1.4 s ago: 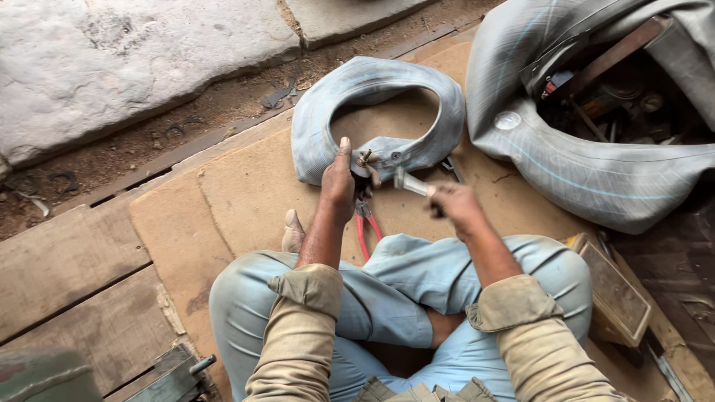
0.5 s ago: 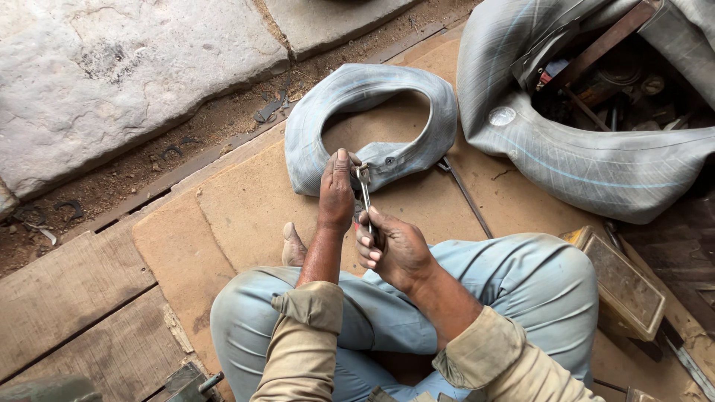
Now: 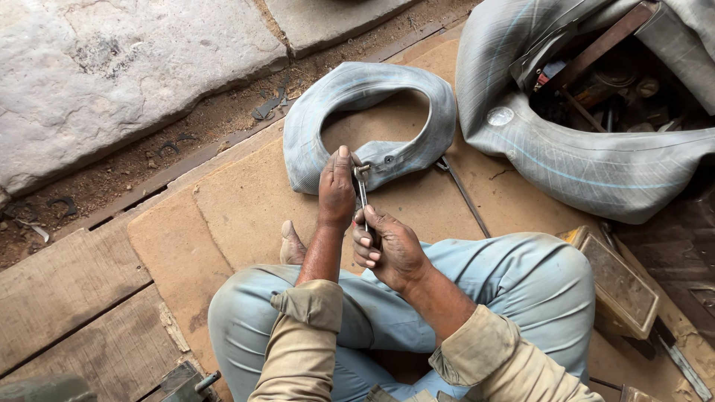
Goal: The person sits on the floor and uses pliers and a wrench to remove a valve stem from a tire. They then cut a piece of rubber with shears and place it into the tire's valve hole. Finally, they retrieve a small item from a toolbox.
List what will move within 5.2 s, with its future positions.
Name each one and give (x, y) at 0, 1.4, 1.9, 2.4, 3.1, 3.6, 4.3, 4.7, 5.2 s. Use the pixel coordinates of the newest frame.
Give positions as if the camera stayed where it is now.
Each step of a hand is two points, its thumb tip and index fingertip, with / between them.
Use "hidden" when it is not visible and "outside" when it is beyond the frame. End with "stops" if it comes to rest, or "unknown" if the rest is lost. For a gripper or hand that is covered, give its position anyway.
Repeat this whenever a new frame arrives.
small silver open-ended wrench: (364, 202) (413, 203) (417, 207) stops
red-handled pliers: (361, 218) (361, 218) (357, 219) (388, 195) (384, 214) (410, 187) (420, 160) (430, 154) (429, 153)
metal valve stem with oval base: (359, 170) (346, 172) (342, 171) (342, 171) (351, 169) (351, 171) (379, 187) (389, 180) (390, 182)
left hand: (341, 150)/(359, 165) (322, 147)/(356, 165) (320, 143)/(347, 157) (319, 140)/(345, 153) (338, 157)/(348, 154) (337, 161)/(355, 156) (371, 182)/(379, 166) (392, 192)/(387, 169) (389, 193)/(387, 170)
right hand: (372, 205)/(360, 221) (392, 209)/(401, 198) (361, 234)/(372, 224) (389, 213)/(398, 196) (387, 238)/(376, 235) (395, 211)/(398, 205) (393, 187)/(388, 182) (400, 181)/(395, 182) (401, 179)/(398, 181)

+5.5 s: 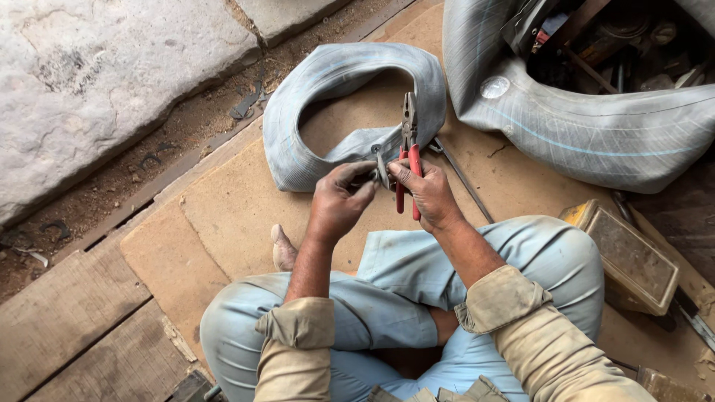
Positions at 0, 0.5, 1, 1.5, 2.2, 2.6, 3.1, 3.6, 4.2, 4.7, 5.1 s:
red-handled pliers: (409, 150) (404, 147) (389, 171) (368, 198) (368, 191) (368, 193) (368, 206) (363, 209) (365, 209) (360, 209) (350, 198)
metal valve stem with oval base: (381, 171) (377, 170) (339, 154) (330, 147) (341, 156) (336, 158) (339, 170) (341, 175) (345, 175) (344, 176) (339, 163)
left hand: (376, 182)/(373, 163) (369, 176)/(368, 169) (328, 157)/(335, 154) (318, 152)/(324, 145) (329, 161)/(329, 155) (326, 162)/(327, 158) (326, 169)/(331, 164) (329, 162)/(329, 163) (333, 166)/(336, 166) (332, 160)/(335, 161) (355, 176)/(348, 183)
right hand: (393, 164)/(389, 166) (390, 166)/(385, 168) (388, 210)/(372, 170) (383, 236)/(373, 196) (380, 224)/(373, 181) (382, 226)/(370, 178) (396, 238)/(358, 218) (401, 229)/(353, 225) (400, 225)/(353, 228) (382, 241)/(367, 238) (348, 218)/(352, 215)

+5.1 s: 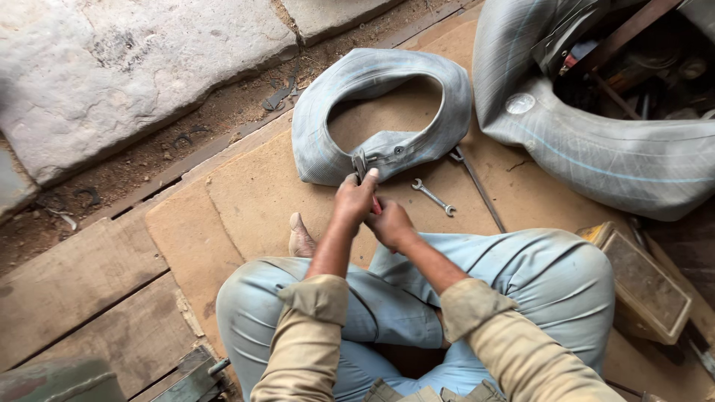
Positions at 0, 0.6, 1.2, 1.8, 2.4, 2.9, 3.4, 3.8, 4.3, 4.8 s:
small silver open-ended wrench: (433, 198) (433, 198) (433, 198) (433, 198) (428, 191) (397, 184) (388, 179) (390, 178) (394, 159) (409, 153)
red-handled pliers: (369, 195) (354, 197) (360, 192) (363, 190) (363, 196) (357, 193) stops
left hand: (376, 173)/(368, 182) (362, 178)/(356, 182) (382, 191)/(363, 191) (382, 188)/(366, 186) (374, 190)/(372, 190) (353, 168)/(363, 185) stops
right hand: (365, 214)/(369, 213) (355, 226)/(373, 206) (351, 232)/(355, 222) (353, 231)/(361, 226) (418, 190)/(429, 185) (397, 187)/(393, 185) (391, 180)/(389, 182) (393, 174)/(387, 172) (397, 166)/(390, 161) (411, 148)/(407, 152)

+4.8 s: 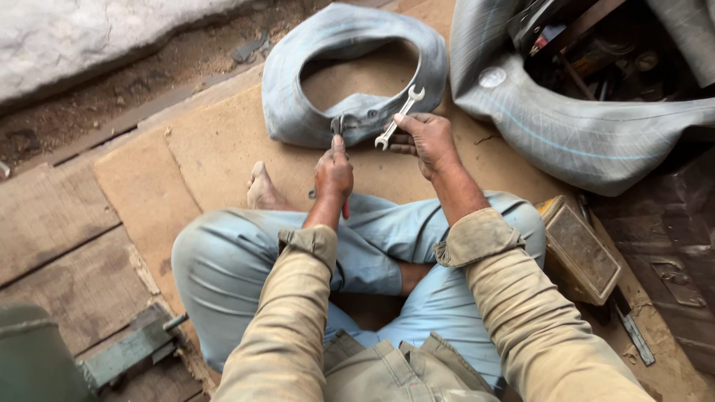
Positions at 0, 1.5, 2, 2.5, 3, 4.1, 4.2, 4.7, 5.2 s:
small silver open-ended wrench: (399, 117) (350, 115) (345, 144) (354, 147) (358, 154) (354, 208) (352, 206) (405, 116) (400, 121)
metal valve stem with oval base: (341, 123) (342, 127) (341, 123) (345, 126) (353, 130) (337, 131) (340, 129) (353, 131) (359, 140)
left hand: (337, 136)/(346, 158) (339, 139)/(344, 156) (337, 138)/(344, 158) (340, 139)/(346, 153) (349, 143)/(353, 160) (354, 169)/(338, 162) (351, 174)/(337, 170) (352, 172)/(345, 170) (353, 178)/(350, 177)
right hand: (398, 117)/(393, 122) (349, 124)/(358, 124) (337, 141)/(351, 146) (363, 153)/(351, 156) (360, 153)/(355, 159) (343, 219)/(347, 210) (342, 223)/(348, 208) (399, 112)/(399, 113) (415, 99)/(415, 109)

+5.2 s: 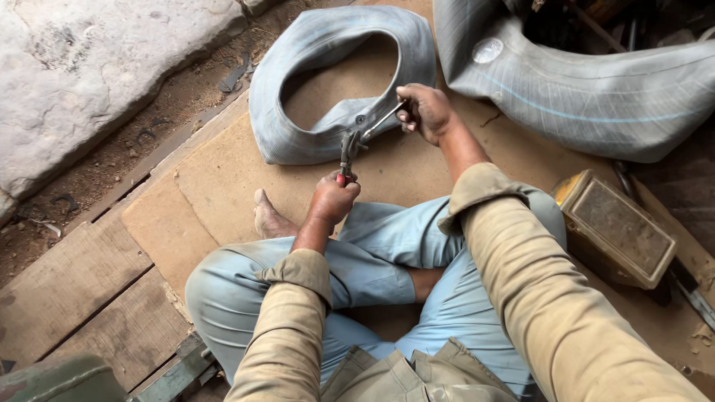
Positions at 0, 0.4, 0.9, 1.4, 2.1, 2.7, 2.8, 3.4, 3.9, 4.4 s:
small silver open-ended wrench: (384, 118) (380, 124) (377, 117) (344, 160) (388, 122) (354, 155) (351, 165) (388, 120) (370, 138) (402, 111)
right hand: (400, 87)/(402, 98) (387, 103)/(387, 109) (371, 112)/(371, 115) (347, 174)/(346, 170) (392, 102)/(389, 118) (352, 179)/(354, 165) (351, 174)/(351, 167) (392, 101)/(388, 117) (361, 139)/(364, 136) (407, 91)/(399, 106)

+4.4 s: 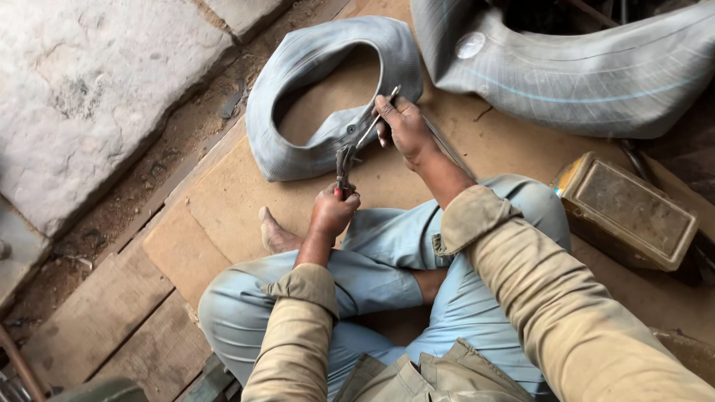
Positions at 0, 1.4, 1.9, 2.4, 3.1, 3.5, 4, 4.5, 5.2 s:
small silver open-ended wrench: (378, 116) (377, 120) (369, 134) (337, 170) (372, 129) (367, 127) (358, 132) (366, 126) (327, 166)
right hand: (379, 96)/(375, 112) (377, 96)/(374, 114) (368, 115)/(368, 129) (337, 182)/(339, 182) (375, 105)/(373, 124) (358, 113)/(361, 122) (353, 121)/(357, 129) (366, 106)/(365, 123) (328, 175)/(327, 170)

